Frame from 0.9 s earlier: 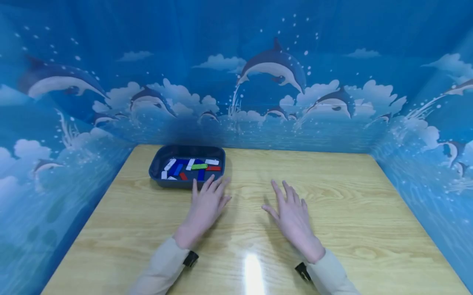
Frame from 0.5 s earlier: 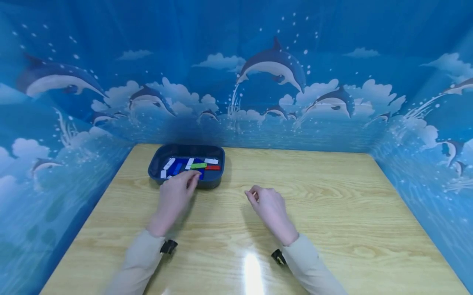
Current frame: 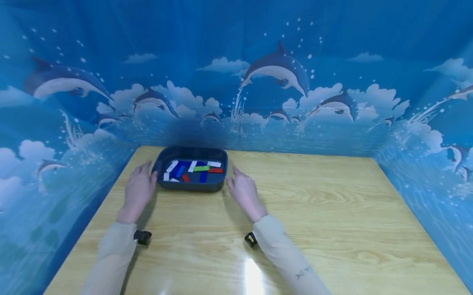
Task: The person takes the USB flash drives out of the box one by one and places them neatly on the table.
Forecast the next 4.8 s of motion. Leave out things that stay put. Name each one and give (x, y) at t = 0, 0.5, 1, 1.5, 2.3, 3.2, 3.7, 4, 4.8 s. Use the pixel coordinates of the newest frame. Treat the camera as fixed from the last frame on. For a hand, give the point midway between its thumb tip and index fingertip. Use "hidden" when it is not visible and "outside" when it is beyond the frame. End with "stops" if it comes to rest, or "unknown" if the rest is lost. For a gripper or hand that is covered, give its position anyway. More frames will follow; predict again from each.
dark gray plastic box: (190, 169) (191, 168) (191, 169) (198, 170) (209, 170) (223, 171) (233, 172) (239, 173) (252, 174)
left hand: (152, 167) (152, 166) (152, 167) (159, 169) (172, 170) (187, 170) (197, 171) (204, 172) (217, 173)
right hand: (229, 171) (224, 167) (224, 168) (231, 168) (243, 168) (258, 169) (268, 171) (275, 172) (289, 175)

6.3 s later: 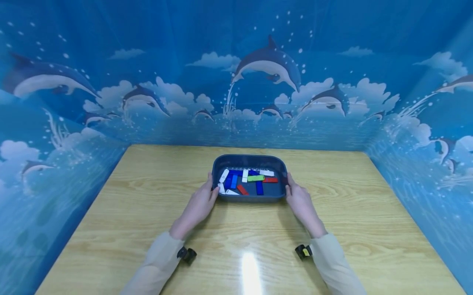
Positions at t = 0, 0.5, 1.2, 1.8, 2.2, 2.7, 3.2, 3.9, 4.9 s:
red USB flash drive: (242, 190) (242, 190) (242, 190) (242, 190) (242, 190) (242, 190) (242, 190) (243, 192) (241, 180)
left hand: (214, 180) (213, 180) (214, 180) (216, 170) (220, 170) (225, 169) (231, 172) (244, 192) (240, 182)
right hand: (288, 179) (270, 192) (265, 199) stops

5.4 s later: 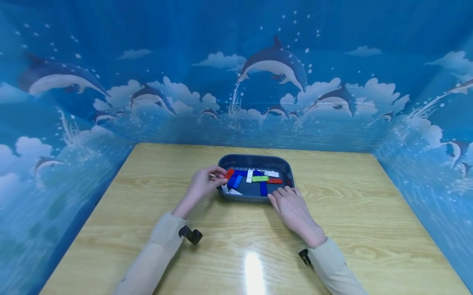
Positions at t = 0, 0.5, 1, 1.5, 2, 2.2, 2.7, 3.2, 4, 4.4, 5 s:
red USB flash drive: (228, 175) (210, 201) (210, 220) (209, 220) (208, 224) stops
white USB flash drive: (235, 192) (235, 192) (235, 192) (235, 192) (235, 192) (235, 192) (235, 192) (235, 192) (241, 189) (244, 181) (237, 186)
left hand: (226, 178) (208, 202) (207, 222) (208, 220) (208, 220) (207, 207) (227, 183) (238, 188) (236, 188) (241, 185) (234, 190)

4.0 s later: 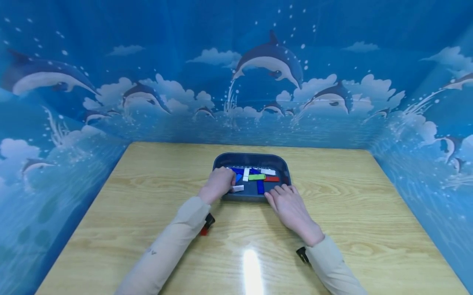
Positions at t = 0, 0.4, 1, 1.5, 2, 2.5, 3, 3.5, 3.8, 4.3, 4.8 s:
white USB flash drive: (237, 188) (240, 180) (234, 186) (220, 207) (218, 222) (217, 227) (217, 227) (217, 225) (213, 224) stops
left hand: (233, 187) (237, 184) (231, 189) (216, 210) (216, 225) (214, 229) (218, 227) (218, 223) (216, 226) (209, 205) (223, 181)

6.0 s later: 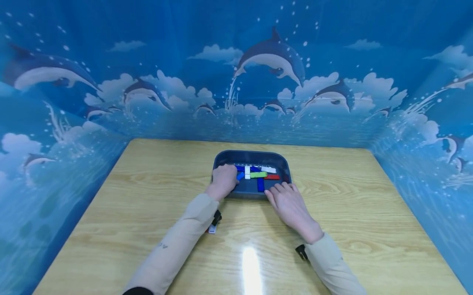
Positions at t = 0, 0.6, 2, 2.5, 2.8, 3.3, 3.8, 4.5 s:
light blue USB flash drive: (239, 177) (240, 169) (229, 222) (229, 224) (228, 225) (223, 223) stops
left hand: (235, 180) (238, 176) (227, 229) (226, 229) (229, 220) (225, 224) (219, 200) (230, 173)

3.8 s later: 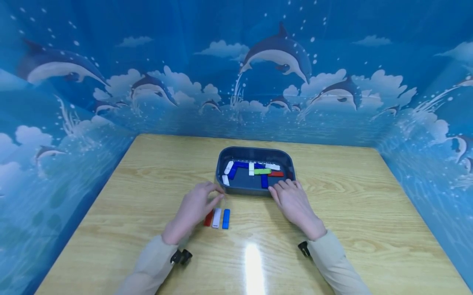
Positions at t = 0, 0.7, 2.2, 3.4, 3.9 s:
dark blue USB flash drive: (233, 173) (233, 173) (244, 167) (236, 199) (236, 214)
left hand: (223, 196) (234, 169) (241, 168) (234, 206) (234, 217)

